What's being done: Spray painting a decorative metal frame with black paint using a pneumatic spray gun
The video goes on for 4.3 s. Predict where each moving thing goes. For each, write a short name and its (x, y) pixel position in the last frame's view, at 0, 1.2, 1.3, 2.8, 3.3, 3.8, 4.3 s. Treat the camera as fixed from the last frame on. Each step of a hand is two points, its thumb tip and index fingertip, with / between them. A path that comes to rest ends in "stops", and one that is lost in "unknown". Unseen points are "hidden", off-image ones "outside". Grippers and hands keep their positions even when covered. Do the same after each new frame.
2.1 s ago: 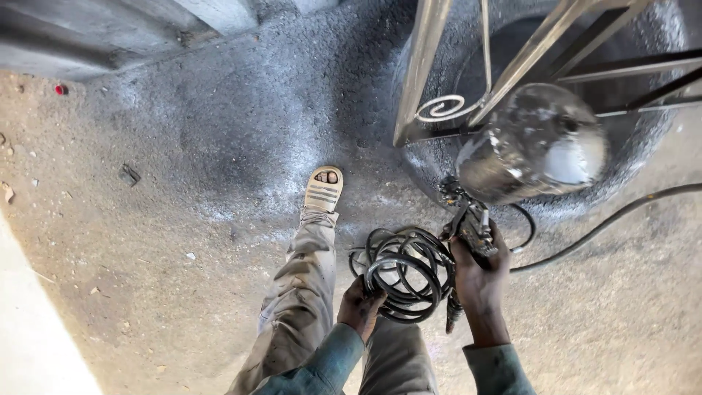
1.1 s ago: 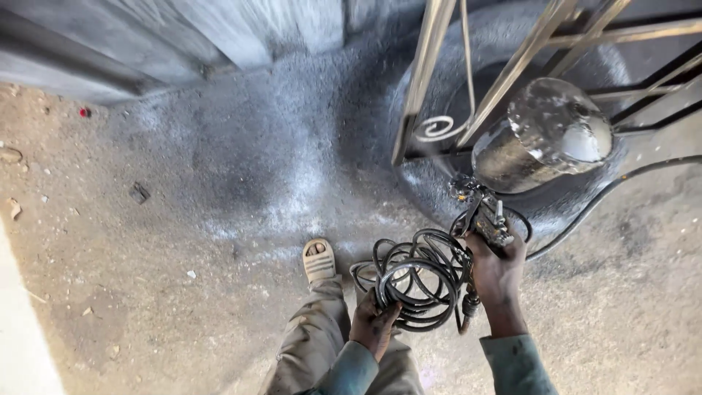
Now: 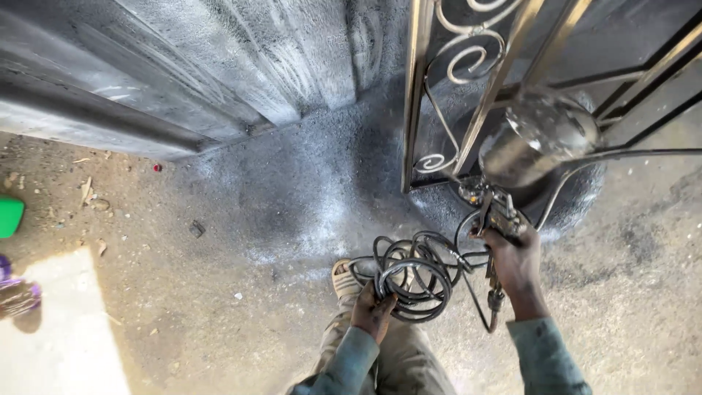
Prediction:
pneumatic spray gun with paint cup: (509, 184) (570, 158) (530, 175) hidden hidden hidden hidden
coiled black air hose: (414, 280) (423, 280) (431, 288) (422, 187) (458, 193) (471, 153) (489, 152)
left hand: (397, 295)/(391, 278) (406, 294)/(395, 273) (412, 299)/(407, 280) (393, 193)/(399, 175) (431, 195)/(433, 174) (442, 165)/(443, 126) (456, 185)/(453, 158)
right hand: (482, 231)/(481, 220) (538, 213)/(537, 188) (512, 223)/(510, 208) unknown

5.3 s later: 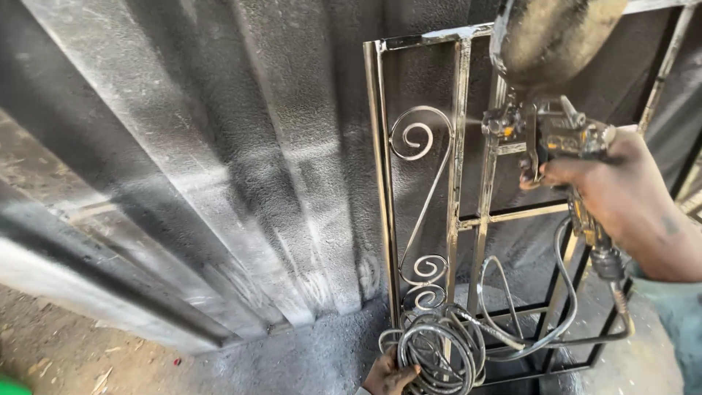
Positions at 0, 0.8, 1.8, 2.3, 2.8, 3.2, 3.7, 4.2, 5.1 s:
pneumatic spray gun with paint cup: (543, 115) (472, 122) (459, 138) (415, 132) (374, 99) (386, 145) (396, 216) (396, 261) (401, 282)
coiled black air hose: (437, 351) (415, 340) (401, 353) (404, 340) (385, 329) (381, 337) (376, 348) (370, 361) (366, 366)
left hand: (419, 365)/(420, 347) (392, 336)/(401, 328) (378, 344)/(389, 340) (384, 335)/(393, 328) (365, 331)/(375, 318) (364, 333)/(370, 328) (361, 346)/(370, 337) (357, 359)/(366, 349) (357, 366)/(357, 361)
right hand: (540, 168)/(537, 179) (468, 172)/(461, 164) (446, 186)/(445, 171) (416, 204)/(423, 179) (383, 184)/(403, 130) (384, 220)/(407, 180) (386, 278)/(414, 243) (386, 315)/(413, 286) (390, 337)/(414, 310)

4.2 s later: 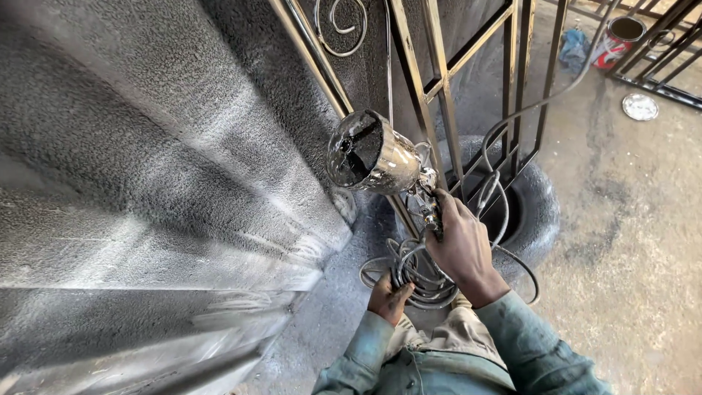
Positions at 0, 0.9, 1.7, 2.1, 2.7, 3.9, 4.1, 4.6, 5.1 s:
pneumatic spray gun with paint cup: (404, 176) (413, 191) (424, 142) (483, 120) (503, 70) (485, 182) (480, 188) (484, 187) (486, 182)
left hand: (412, 283)/(410, 267) (414, 287)/(410, 283) (404, 286)/(399, 269) (401, 282)/(393, 265) (400, 282)/(395, 267) (410, 290)/(405, 288) stops
right hand: (431, 232)/(437, 187) (438, 245)/(443, 207) (436, 198)/(439, 169) (463, 184)/(462, 162) (479, 147)/(472, 134) (475, 235)/(469, 212) (478, 249)/(472, 230) (473, 242)/(467, 222) (474, 236)/(471, 215)

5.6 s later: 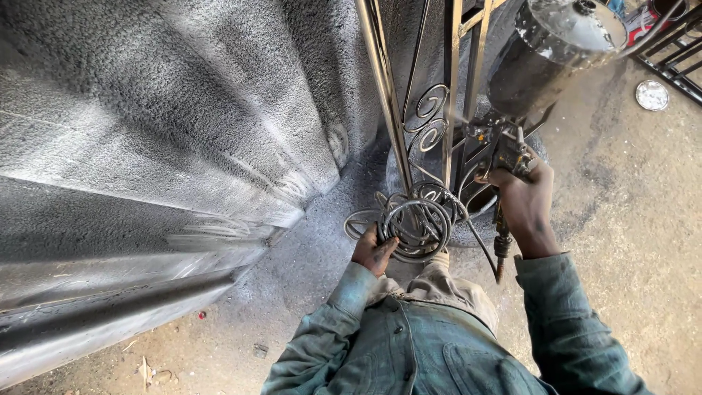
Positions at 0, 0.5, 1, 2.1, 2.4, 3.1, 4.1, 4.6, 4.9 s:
pneumatic spray gun with paint cup: (516, 121) (512, 129) (511, 139) (490, 150) (486, 152) (500, 146) (507, 152) (495, 158) (507, 153)
coiled black air hose: (415, 225) (415, 228) (423, 232) (422, 234) (418, 234) (415, 230) (420, 238) stops
left hand: (398, 234)/(395, 231) (398, 235)/(393, 235) (403, 239)/(399, 237) (406, 242)/(401, 240) (402, 242)/(395, 243) (402, 241)/(394, 238) (405, 245)/(399, 242) stops
right hand: (482, 178)/(484, 152) (483, 183)/(482, 171) (486, 192)/(484, 180) (477, 206)/(471, 190) (477, 205)/(471, 190) (474, 199)/(473, 180) (480, 203)/(482, 187) (471, 205)/(476, 182) (477, 198)/(487, 174)

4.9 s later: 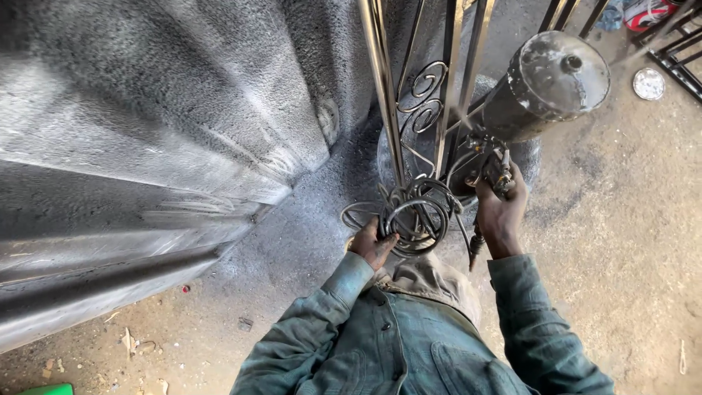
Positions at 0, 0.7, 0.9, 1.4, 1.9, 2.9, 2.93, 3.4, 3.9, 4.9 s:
pneumatic spray gun with paint cup: (507, 137) (473, 166) (468, 174) (469, 187) (482, 184) (496, 185) (495, 184) (487, 183) (483, 187) (464, 196)
coiled black air hose: (415, 222) (432, 238) (439, 247) (445, 252) (451, 253) (444, 254) (443, 254) (443, 265) (437, 253) (441, 257)
left hand: (398, 229)/(391, 229) (423, 247)/(417, 249) (425, 262)/(423, 255) (439, 267)/(434, 266) (442, 268)/(439, 266) (439, 270)/(434, 266) (439, 269)/(433, 265) (435, 278)/(427, 271) (430, 267)/(426, 266) (438, 272)/(432, 271)
right hand: (471, 184)/(484, 159) (456, 201)/(463, 186) (456, 204)/(459, 193) (459, 214)/(464, 203) (468, 211)/(473, 202) (476, 215)/(493, 207) (476, 215)/(497, 208) (465, 214)/(480, 200) (463, 215)/(473, 204) (460, 216)/(462, 207)

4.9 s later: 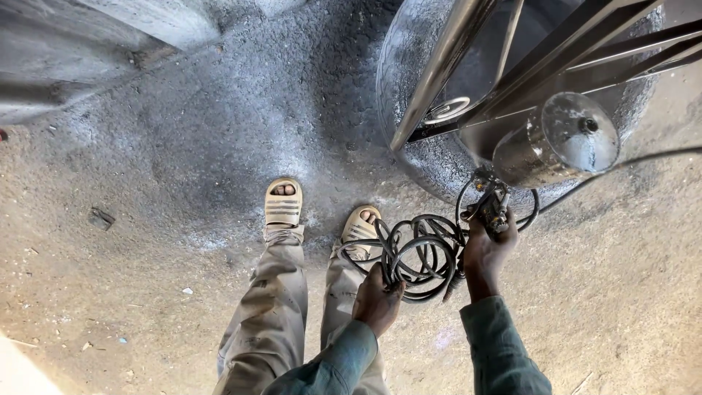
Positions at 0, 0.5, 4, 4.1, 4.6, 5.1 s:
pneumatic spray gun with paint cup: (513, 178) (535, 181) hidden hidden outside (643, 163)
coiled black air hose: (419, 258) (429, 261) (427, 249) (418, 254) (408, 281) (406, 271)
left hand: (403, 281)/(395, 274) (409, 279)/(403, 279) (401, 270)/(394, 256) (395, 273)/(388, 256) (383, 297)/(380, 292) (383, 289)/(380, 283)

